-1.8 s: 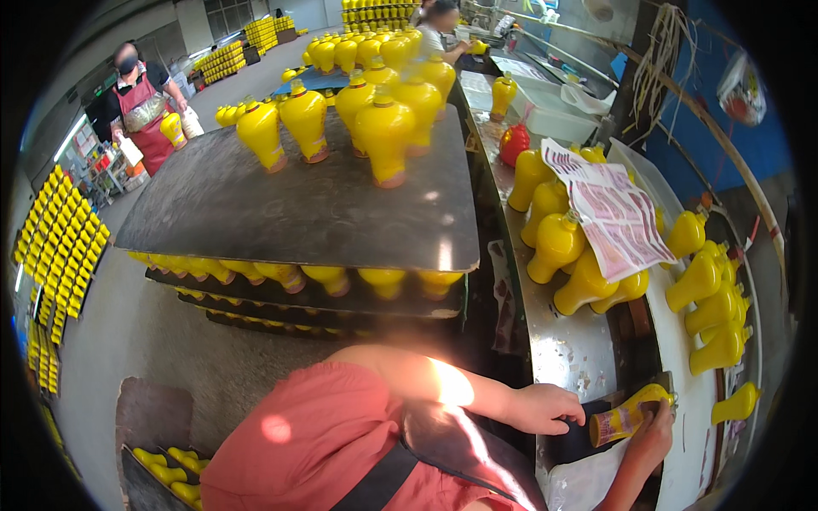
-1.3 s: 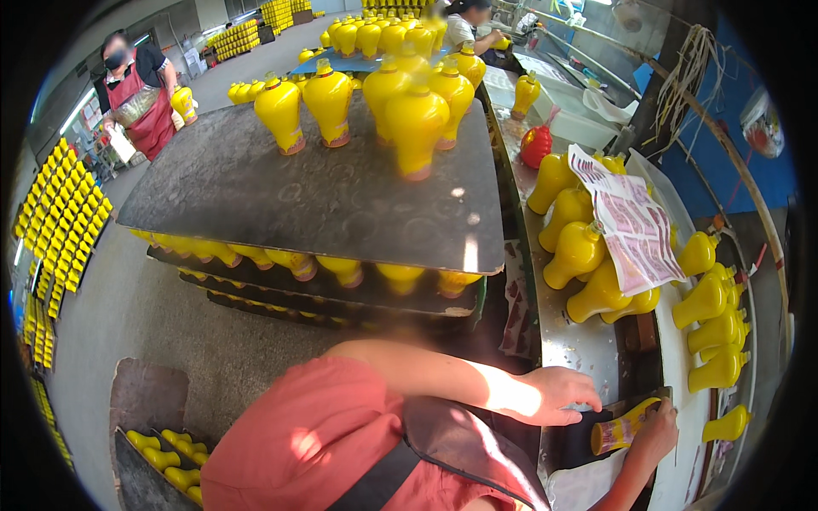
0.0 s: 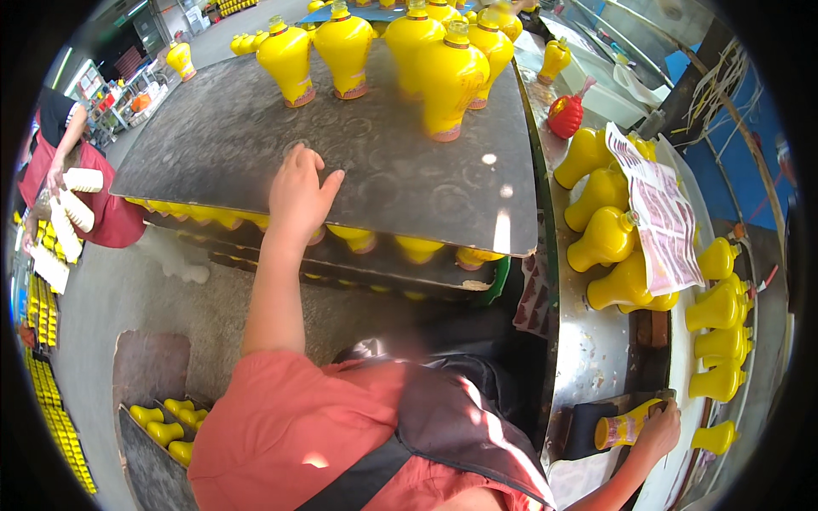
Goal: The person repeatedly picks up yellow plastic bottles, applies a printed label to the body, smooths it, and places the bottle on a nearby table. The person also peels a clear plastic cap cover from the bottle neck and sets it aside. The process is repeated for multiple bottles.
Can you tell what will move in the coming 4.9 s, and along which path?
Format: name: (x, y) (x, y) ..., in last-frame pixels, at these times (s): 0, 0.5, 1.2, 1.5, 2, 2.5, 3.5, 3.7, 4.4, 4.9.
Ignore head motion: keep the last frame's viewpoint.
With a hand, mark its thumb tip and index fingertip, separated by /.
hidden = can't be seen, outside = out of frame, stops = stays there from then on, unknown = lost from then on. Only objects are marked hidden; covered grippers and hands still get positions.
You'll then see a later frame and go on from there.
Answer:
yellow bottle with flower decal: (628, 425) (628, 426) (626, 425) (626, 425) (628, 425) (629, 425) (628, 425) (628, 425) (646, 419) (634, 423)
brown flat scraper: (657, 408) (657, 409) (657, 410) (658, 410) (659, 410) (659, 411) (657, 417) (656, 423) (649, 431) (642, 433)
left hand: (337, 168)/(313, 160) (365, 172)/(344, 161) (559, 339)/(549, 321) (552, 353)/(552, 335) (546, 369)/(544, 351) (539, 368)/(541, 352) (559, 432)/(565, 419) (564, 439)/(570, 428) (614, 442)/(627, 434) (631, 413)/(645, 395)
right hand: (662, 411)/(671, 402) (662, 413)/(672, 402) (662, 414)/(675, 405) (662, 415)/(675, 406) (663, 415)/(675, 405) (663, 415)/(677, 405) (659, 423)/(676, 412) (657, 429)/(672, 419) (649, 432)/(666, 426) (638, 439)/(652, 435)

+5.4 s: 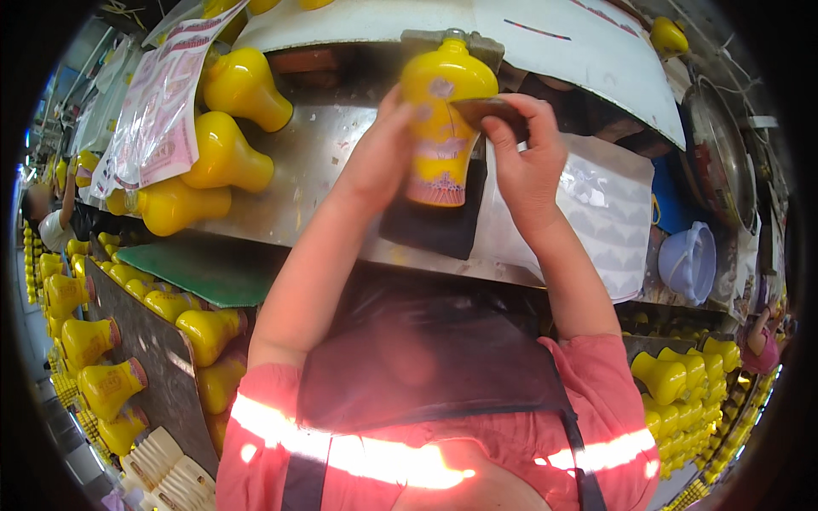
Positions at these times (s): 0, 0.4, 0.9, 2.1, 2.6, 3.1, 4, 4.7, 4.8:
brown flat scraper: (487, 114) (512, 66) (520, 56) (489, 186) (484, 192) (504, 112) (462, 99) (503, 51) (498, 61)
left hand: (406, 96)/(419, 79) (440, 113)/(396, 66) (442, 65)/(437, 53) (425, 142)/(405, 97) (425, 140)/(405, 92) (436, 157)/(426, 120) (442, 190)/(426, 149) (464, 128)/(392, 62) (468, 121)/(400, 58)
right hand: (490, 121)/(499, 107) (508, 71)/(520, 46) (515, 65)/(518, 45) (488, 137)/(513, 100) (468, 145)/(503, 92) (491, 125)/(475, 109) (464, 116)/(443, 91) (508, 56)/(509, 22) (499, 57)/(498, 31)

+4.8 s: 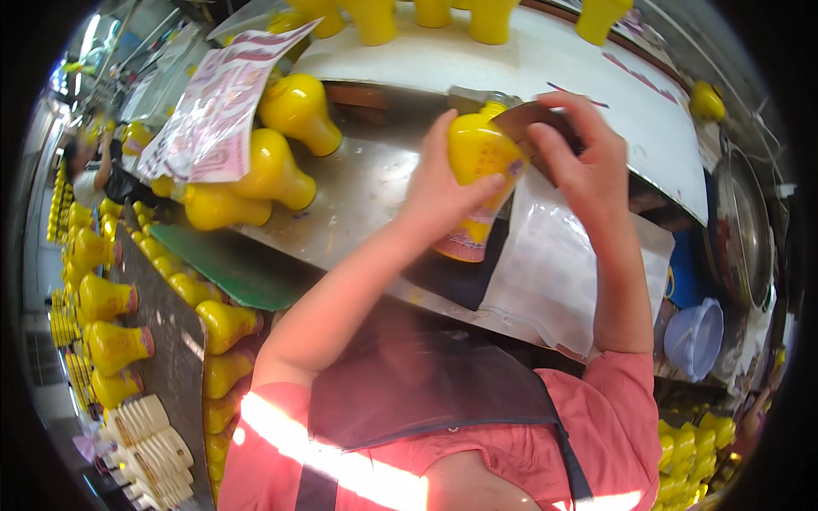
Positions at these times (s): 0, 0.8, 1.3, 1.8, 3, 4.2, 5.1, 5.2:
brown flat scraper: (532, 129) (483, 190) (449, 230) (463, 241) (507, 264) (501, 258) (545, 144) (523, 151)
left hand: (499, 181)/(446, 111) (487, 125)/(484, 118) (513, 142)/(484, 113) (454, 108)/(476, 111) (467, 187)/(436, 133) (479, 198)/(438, 134) (496, 200)/(449, 125) (499, 198)/(451, 125)
right hand: (533, 125)/(536, 99) (531, 165)/(534, 145) (465, 251)/(459, 227) (486, 255)/(474, 248) (490, 209)/(519, 178) (485, 201)/(512, 171) (532, 150)/(547, 128) (523, 152)/(536, 127)

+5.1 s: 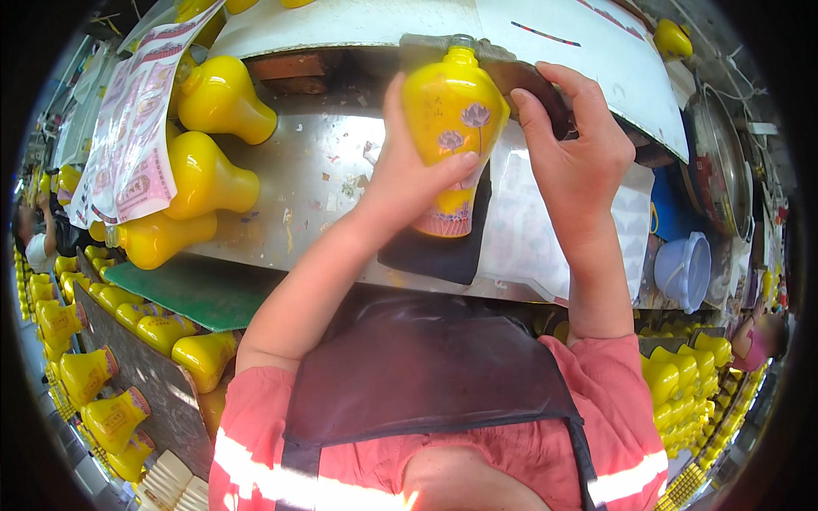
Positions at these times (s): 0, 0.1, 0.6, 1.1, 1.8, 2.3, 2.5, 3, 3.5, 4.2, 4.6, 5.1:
brown flat scraper: (530, 93) (504, 103) (495, 49) hidden hidden (529, 135) (516, 100) (475, 55) (581, 123) (575, 129) (564, 112) (599, 142)
thin red decal strip: (546, 34) (546, 34) (546, 34) (546, 34) (546, 34) (546, 34) (546, 34) (546, 34) (546, 34) (539, 37) (531, 39) (545, 78)
left hand: (474, 161)/(401, 80) (478, 158)/(404, 80) (487, 120)/(422, 76) (452, 63)/(444, 64) (451, 73)/(434, 62) (380, 64)/(434, 63) (442, 93)/(431, 64) (476, 94)/(441, 66) (442, 102)/(405, 65) (416, 100)/(404, 76) (439, 123)/(404, 82) (486, 26)/(507, 28)
right hand: (514, 100)/(532, 75) (503, 104)/(518, 74) (498, 45)/(493, 20) (503, 142)/(482, 123) (495, 198)/(472, 184) (535, 135)/(554, 119) (524, 101)/(532, 70) (487, 50)/(483, 30) (594, 78)/(585, 87) (566, 74)/(557, 65) (553, 61)/(550, 53) (569, 62)/(569, 55)

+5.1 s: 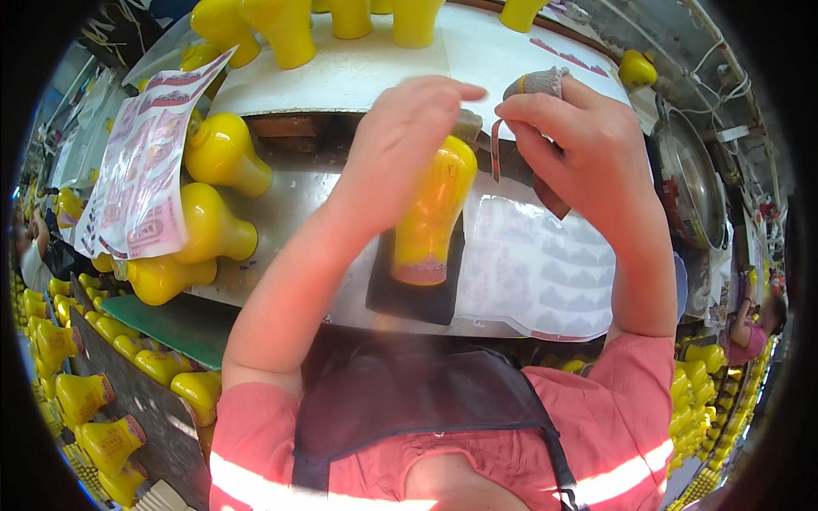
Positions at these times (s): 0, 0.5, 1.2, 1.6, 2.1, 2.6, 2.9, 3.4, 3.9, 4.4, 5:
yellow bottle with flower decal: (431, 204) (430, 200) (427, 197) (438, 211) (447, 226) (446, 227) (446, 227) (445, 232) (444, 235) stops
brown flat scraper: (550, 192) (507, 192) (488, 200) (498, 235) (515, 245) (532, 257) (523, 256) (531, 255) (521, 268) stops
thin red decal strip: (495, 149) (459, 157) (447, 133) (465, 162) (481, 189) (475, 187) (468, 191) (473, 192) (463, 199) (451, 203) (452, 205)
left hand: (451, 103)/(471, 99) (441, 97)/(443, 121) (427, 121)/(412, 135) (436, 148)/(419, 152) (444, 176)/(432, 177) (441, 173)/(434, 173) (443, 176)/(435, 172) (446, 176)/(433, 171) (443, 183)/(436, 178) (430, 183)/(427, 177) (432, 179)/(430, 173)
right hand: (523, 125)/(522, 119) (493, 135)/(478, 121) (474, 142)/(468, 136) (493, 178)/(489, 167) (519, 192)/(503, 179) (501, 175)/(491, 160) (479, 183)/(480, 175) (491, 175)/(481, 168) (474, 195)/(471, 173) (473, 199)/(471, 175) (475, 208)/(468, 183)

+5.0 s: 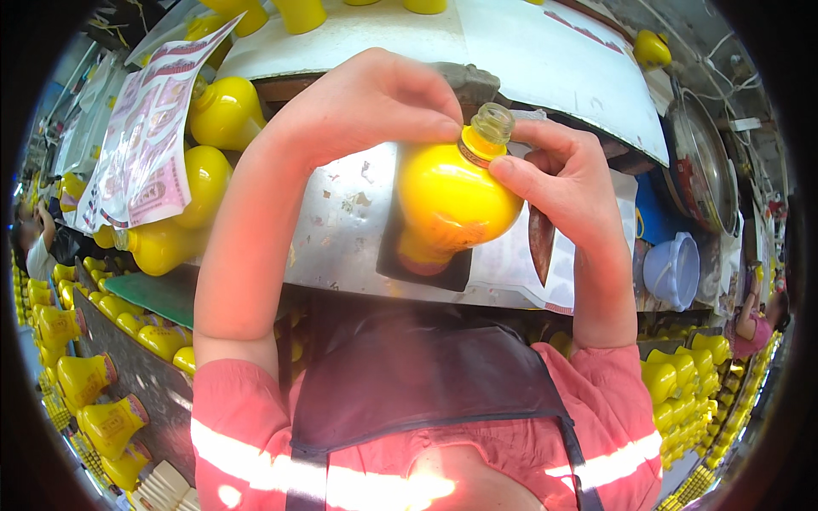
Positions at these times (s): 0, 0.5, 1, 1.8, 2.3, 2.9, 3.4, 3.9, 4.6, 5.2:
brown flat scraper: (541, 234) (543, 234) (541, 238) (532, 237) (531, 246) (525, 270) (506, 271) (516, 265) (526, 245) (537, 261)
thin red decal strip: (473, 155) (476, 151) (478, 157) (470, 149) (476, 155) (494, 175) (485, 175) stops
left hand: (449, 133)/(447, 128) (421, 106)/(429, 94) (449, 155)/(458, 131) (449, 142)/(457, 125) (465, 134)/(473, 105) (471, 160)/(484, 114) (468, 169)/(484, 119) stops
right hand: (496, 162)/(486, 140) (499, 164)/(490, 134) (496, 163)/(488, 138) (493, 157)/(487, 142) (505, 164)/(486, 145) (502, 193)/(501, 149) (491, 193)/(501, 176) (501, 193)/(510, 180) (518, 180)/(526, 179) (510, 171)/(504, 170)

